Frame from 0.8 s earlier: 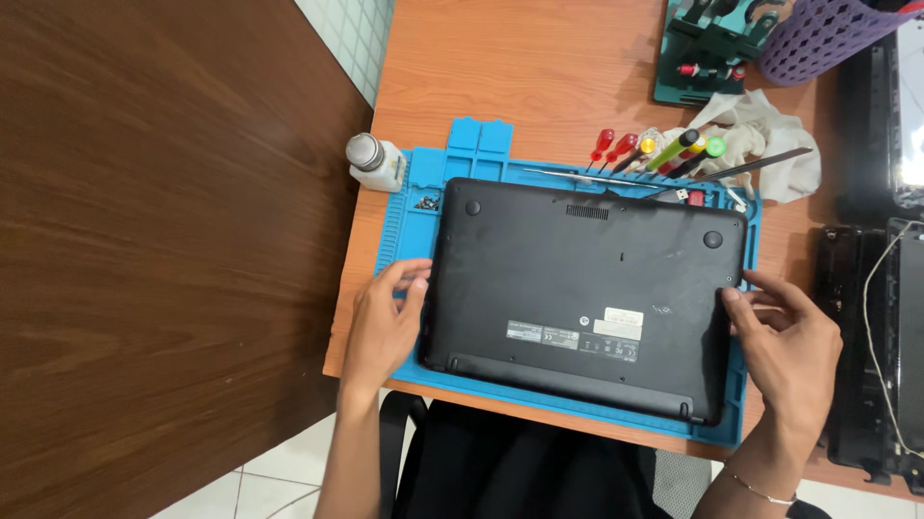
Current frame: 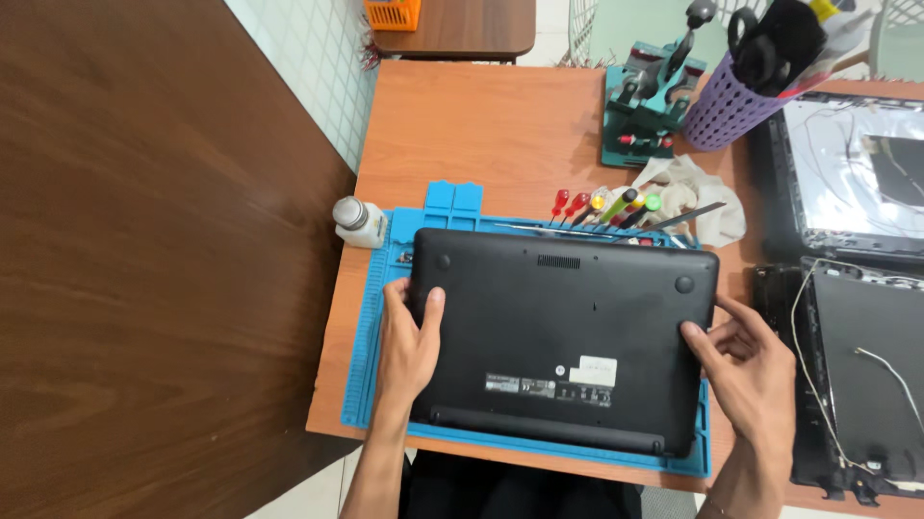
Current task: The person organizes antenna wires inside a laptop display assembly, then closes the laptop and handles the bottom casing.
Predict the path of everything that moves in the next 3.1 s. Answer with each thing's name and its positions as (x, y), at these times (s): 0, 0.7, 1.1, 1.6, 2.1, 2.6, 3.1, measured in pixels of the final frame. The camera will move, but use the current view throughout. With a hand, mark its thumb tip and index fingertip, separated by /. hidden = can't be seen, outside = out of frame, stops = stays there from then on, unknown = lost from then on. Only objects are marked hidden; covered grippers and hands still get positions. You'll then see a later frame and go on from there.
black ASUS laptop: (560, 340) (577, 325) (567, 323) (576, 340) (574, 364) (563, 385) (554, 348)
left hand: (438, 290)/(415, 280) (396, 313)/(380, 277) (385, 313)/(369, 273) (357, 275)/(390, 273) (340, 324)/(385, 324) (308, 377)/(362, 377) (350, 369)/(366, 327)
right hand: (686, 331)/(713, 298) (750, 373)/(798, 325) (735, 381)/(789, 332) (789, 376)/(780, 344) (846, 390)/(743, 360) (816, 443)/(742, 420) (758, 428)/(703, 406)

